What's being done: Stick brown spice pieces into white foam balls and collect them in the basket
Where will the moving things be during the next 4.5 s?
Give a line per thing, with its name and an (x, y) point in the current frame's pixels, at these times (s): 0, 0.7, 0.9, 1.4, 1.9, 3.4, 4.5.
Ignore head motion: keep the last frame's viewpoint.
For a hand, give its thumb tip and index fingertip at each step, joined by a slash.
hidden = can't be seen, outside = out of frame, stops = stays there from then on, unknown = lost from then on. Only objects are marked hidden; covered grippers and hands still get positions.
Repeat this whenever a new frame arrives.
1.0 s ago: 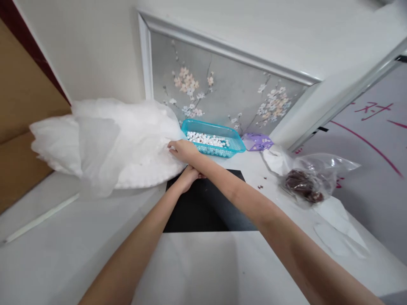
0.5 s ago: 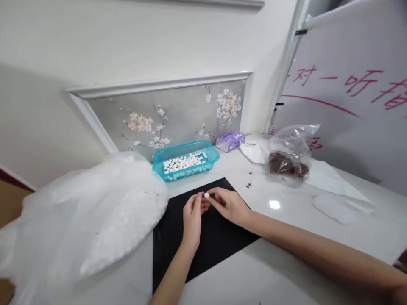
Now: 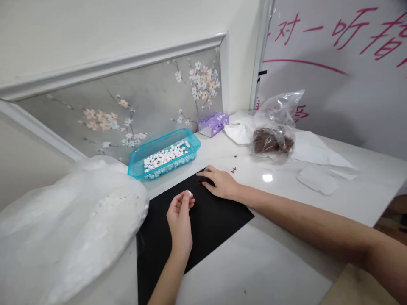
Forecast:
white foam ball: (190, 195) (195, 193) (196, 194) (196, 191) (195, 190) (198, 193) (200, 192)
brown spice piece: hidden (200, 180) (200, 181) (200, 185) (199, 188) stops
left hand: (188, 194)/(188, 191) (194, 192)/(194, 192) (195, 192)/(194, 191) (198, 194)/(193, 188) (197, 193)/(193, 187) (200, 197)/(197, 190) (200, 194)/(199, 190)
right hand: (205, 183)/(197, 176) (202, 181)/(201, 181) (201, 183)/(199, 179) (201, 185)/(200, 185) (200, 187)/(200, 189) (201, 192)/(204, 190) (201, 190)/(204, 191)

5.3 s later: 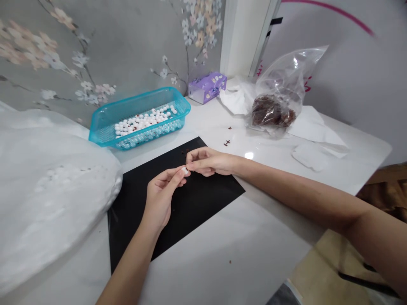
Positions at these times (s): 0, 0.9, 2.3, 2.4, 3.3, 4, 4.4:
white foam ball: (186, 170) (186, 173) (161, 176) stops
brown spice piece: hidden hidden (188, 161) (188, 161) (188, 160) (182, 165) (180, 177)
left hand: (184, 172)/(186, 169) (185, 173)/(186, 173) (51, 179)/(53, 177) (60, 192)/(62, 187) (66, 187)/(58, 192) (178, 181)/(177, 175) (181, 184)/(177, 179)
right hand: (185, 168)/(191, 169) (187, 171)/(194, 171) (194, 163)/(191, 162) (193, 162)/(191, 163) (193, 162)/(189, 163) (181, 166)/(186, 168) (180, 176)/(182, 178)

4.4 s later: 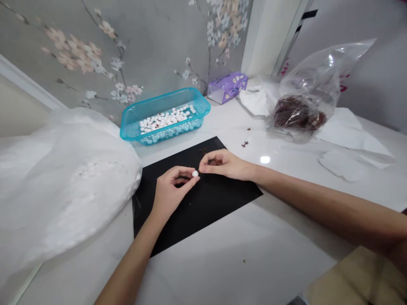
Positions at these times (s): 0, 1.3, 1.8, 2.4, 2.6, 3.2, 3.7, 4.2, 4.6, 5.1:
white foam ball: (195, 174) (200, 181) (179, 168) (177, 167) (177, 166) (198, 178) (199, 180) (173, 166) stops
brown spice piece: (199, 171) (200, 177) (182, 166) (181, 167) (179, 164) hidden hidden (175, 167) hidden hidden
left hand: (198, 178)/(195, 173) (200, 184)/(201, 182) (184, 173)/(184, 165) (180, 170)/(175, 160) (179, 170)/(174, 159) (196, 182)/(199, 178) (199, 184)/(201, 183) (174, 169)/(174, 163) (172, 167)/(164, 154) (100, 168)/(99, 168)
right hand: (200, 171)/(200, 172) (202, 180)/(200, 182) (204, 160)/(201, 156) (209, 161)/(203, 157) (206, 163)/(201, 159) (201, 183)/(200, 178) (201, 185)/(203, 180) (207, 163)/(201, 162) (207, 160)/(205, 161) (206, 159)/(204, 158)

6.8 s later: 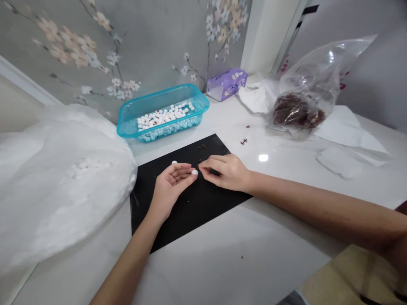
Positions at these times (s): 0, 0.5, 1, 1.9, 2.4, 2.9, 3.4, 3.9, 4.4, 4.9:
left hand: (197, 178)/(191, 168) (198, 178)/(191, 169) (197, 178)/(191, 170) (200, 185)/(192, 172) (199, 181)/(191, 169) (201, 177)/(199, 175) (203, 180)/(199, 181) (189, 176)/(185, 176) (182, 172)/(183, 167) (183, 171)/(182, 166)
right hand: (204, 169)/(201, 171) (204, 174)/(199, 173) (200, 179)/(199, 174) (200, 184)/(199, 183) (200, 182)/(198, 181) (200, 178)/(200, 174) (201, 180)/(206, 180) (203, 164)/(198, 157) (204, 163)/(201, 163) (204, 164)/(201, 165)

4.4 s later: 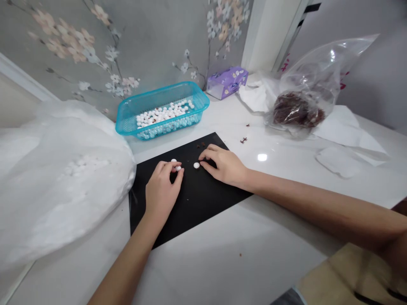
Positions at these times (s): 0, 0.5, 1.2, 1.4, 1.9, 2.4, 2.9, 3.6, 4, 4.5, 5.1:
white foam ball: (178, 169) (178, 168) (179, 171) (179, 171) (169, 162) (172, 163) (178, 165) stops
white foam ball: (174, 160) (174, 160) (174, 160) (172, 161) (169, 162) (166, 164) (173, 168) (174, 166) (176, 153) stops
left hand: (182, 170)/(183, 165) (182, 169)/(181, 164) (187, 172)/(181, 170) (187, 172)/(181, 168) (172, 166)/(166, 158) (175, 165)/(168, 158) (179, 169)/(179, 157) (183, 171)/(179, 157) (119, 153)/(120, 146) (90, 172)/(87, 172) (156, 160)/(152, 157)
right hand: (203, 162)/(201, 162) (203, 162)/(201, 163) (204, 162)/(201, 163) (204, 162)/(201, 163) (204, 163)/(201, 163) (204, 163)/(201, 163) (203, 162)/(202, 163) (204, 158)/(203, 159) (204, 155)/(206, 155) stops

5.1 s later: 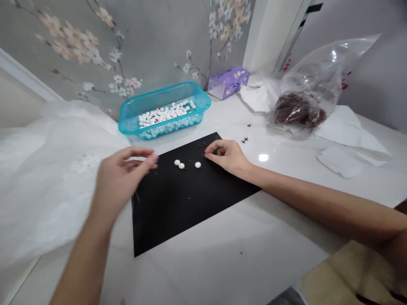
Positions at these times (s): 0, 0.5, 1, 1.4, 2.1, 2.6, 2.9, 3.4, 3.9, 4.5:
white foam ball: (155, 157) (187, 164) (188, 165) (194, 168) (194, 171) (195, 176) (195, 175) (187, 165) stops
left hand: (158, 159)/(154, 155) (189, 165)/(189, 162) (190, 166)/(190, 162) (196, 173)/(192, 166) (196, 178)/(194, 167) (198, 183)/(196, 174) (199, 182)/(196, 173) (192, 172)/(190, 162) (103, 158)/(107, 155) (112, 165)/(110, 162)
right hand: (208, 155)/(207, 154) (203, 164)/(196, 161) (202, 167)/(198, 168) (199, 166)/(201, 167) (200, 172)/(203, 171) (198, 177)/(203, 174) (198, 177)/(204, 174) (207, 151)/(204, 142) (212, 152)/(207, 152) (213, 152)/(208, 153)

